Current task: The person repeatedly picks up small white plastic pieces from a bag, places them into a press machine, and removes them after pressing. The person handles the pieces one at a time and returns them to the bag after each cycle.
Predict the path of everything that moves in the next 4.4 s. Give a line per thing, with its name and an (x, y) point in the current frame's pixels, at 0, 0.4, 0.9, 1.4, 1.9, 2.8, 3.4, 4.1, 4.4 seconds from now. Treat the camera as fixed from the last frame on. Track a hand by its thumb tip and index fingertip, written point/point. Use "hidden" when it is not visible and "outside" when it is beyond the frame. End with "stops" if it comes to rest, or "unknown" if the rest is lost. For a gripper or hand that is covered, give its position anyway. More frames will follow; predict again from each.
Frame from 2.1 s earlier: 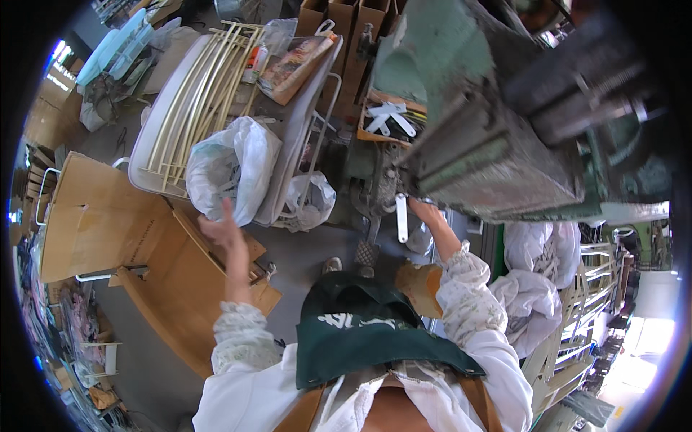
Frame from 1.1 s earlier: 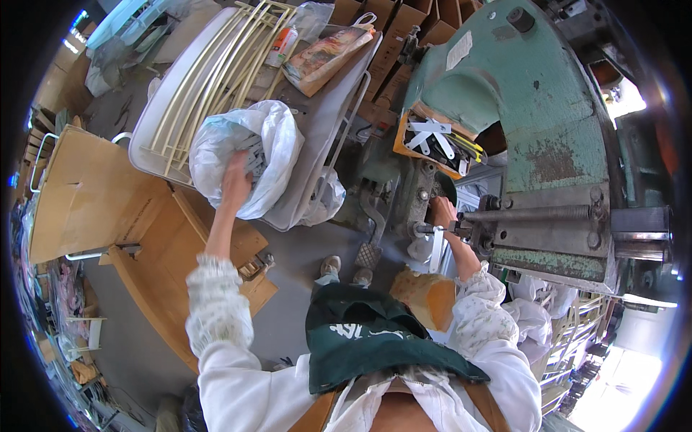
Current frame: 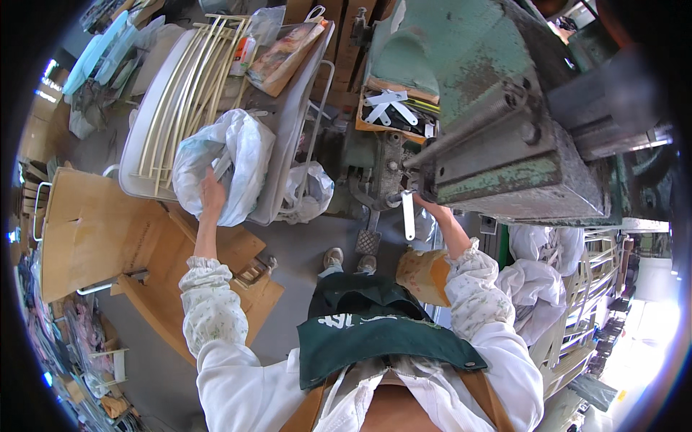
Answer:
loose bunch of white strips: (221, 167) (200, 167) (177, 165) (336, 245) (396, 308) (397, 317) (348, 235) (360, 200) (346, 198)
small stack of white strips: hidden hidden (435, 224) (434, 227) (434, 303) (476, 303) (426, 257) (430, 217) (429, 217)
white strip with holes: hidden hidden hidden hidden hidden (434, 299) (374, 219) (401, 197) (386, 191)
left hand: (218, 176)/(213, 171) (203, 169)/(201, 168) (186, 158)/(189, 158) (334, 243)/(338, 245) (396, 313)/(402, 311) (413, 332)/(416, 291) (373, 224)/(377, 224) (390, 200)/(390, 201) (379, 196)/(379, 196)
right hand: (415, 196)/(417, 181) (417, 192)/(419, 177) (425, 195)/(427, 206) (412, 199)/(418, 196) (415, 342)/(418, 261) (455, 293)/(447, 292) (402, 251)/(404, 243) (412, 218)/(406, 230) (413, 218)/(407, 230)

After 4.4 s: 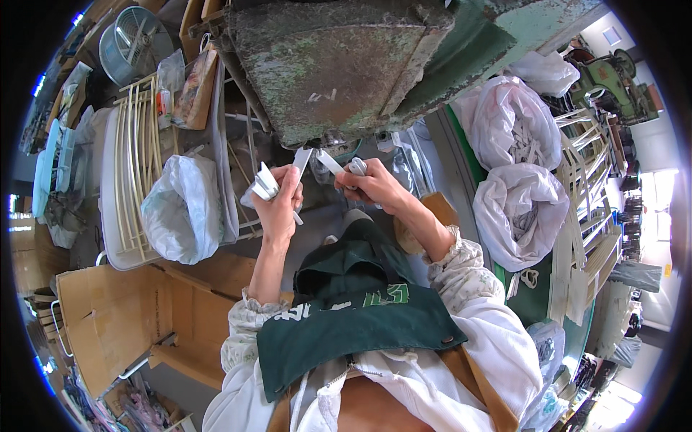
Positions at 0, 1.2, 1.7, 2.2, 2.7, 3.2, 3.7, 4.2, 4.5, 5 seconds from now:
loose bunch of white strips: (267, 186) (276, 183) (299, 236) (314, 210) (291, 207) (302, 210) (283, 200) (285, 201) (281, 195) (286, 190)
small stack of white strips: (357, 166) (358, 166) (417, 159) (460, 157) (354, 154) hidden hidden hidden hidden (363, 164)
white rounded strip: hidden hidden hidden hidden (328, 157) (339, 155) (339, 155) (339, 155) (339, 155) (339, 167)
white strip with holes: hidden hidden hidden hidden hidden (307, 182) (303, 180) (296, 172) (296, 172) (314, 166)
left hand: (295, 170)/(298, 170) (303, 167)/(302, 170) (308, 227)/(313, 226) (320, 204)/(325, 194) (298, 190)/(307, 183) (300, 193)/(307, 184) (302, 185)/(305, 181) (290, 178)/(298, 175) (297, 178)/(304, 174) (310, 176)/(315, 182)
right hand: (340, 175)/(342, 188) (340, 172)/(341, 186) (529, 207)/(522, 206) (458, 152)/(459, 137) (334, 158)/(337, 164) (346, 148)/(345, 144) (352, 143)/(352, 139) (321, 155)/(331, 155) (329, 151)/(336, 144) (344, 176)/(352, 186)

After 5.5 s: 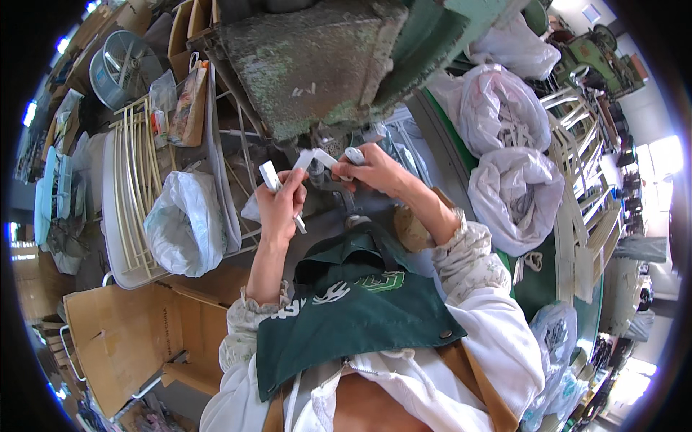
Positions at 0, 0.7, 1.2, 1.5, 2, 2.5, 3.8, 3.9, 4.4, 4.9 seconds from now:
loose bunch of white strips: (276, 186) (271, 236) (277, 254) (284, 250) (294, 246) (337, 272) (299, 164) (298, 169) (298, 195) (309, 196)
small stack of white strips: (355, 156) hidden hidden hidden hidden hidden (373, 149) (370, 152) (354, 165) hidden
white rounded strip: hidden hidden hidden hidden hidden hidden (335, 165) (331, 173) (325, 172) (319, 166)
white strip with holes: hidden hidden hidden hidden hidden hidden hidden hidden (309, 204) (325, 217)
left hand: (296, 173)/(302, 180) (283, 212)/(296, 214) (276, 232)/(285, 230) (282, 230)/(291, 225) (289, 238)/(288, 220) (343, 263)/(352, 259) (324, 156)/(319, 165) (323, 161)/(318, 170) (308, 190)/(320, 185) (317, 193)/(332, 200)
right hand: (333, 173)/(337, 182) (357, 148)/(351, 144) (361, 149)/(356, 143) (367, 147)/(361, 142) (346, 133)/(340, 129) (333, 138)/(327, 134) (353, 165)/(348, 163) (339, 152)/(339, 151) (310, 152)/(318, 151) (346, 191)/(328, 185)

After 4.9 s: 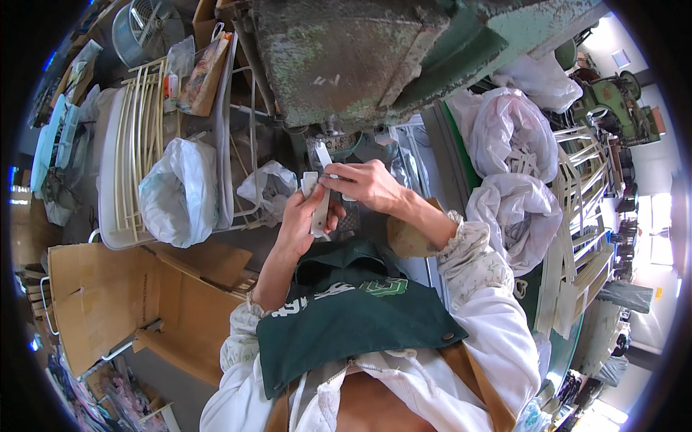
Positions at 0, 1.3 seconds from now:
loose bunch of white strips: (309, 186) (278, 166)
white strip with holes: (321, 210) (311, 156)
left hand: (318, 184)/(331, 194) (306, 165)/(305, 164)
right hand: (347, 188)/(330, 179) (336, 168)/(336, 179)

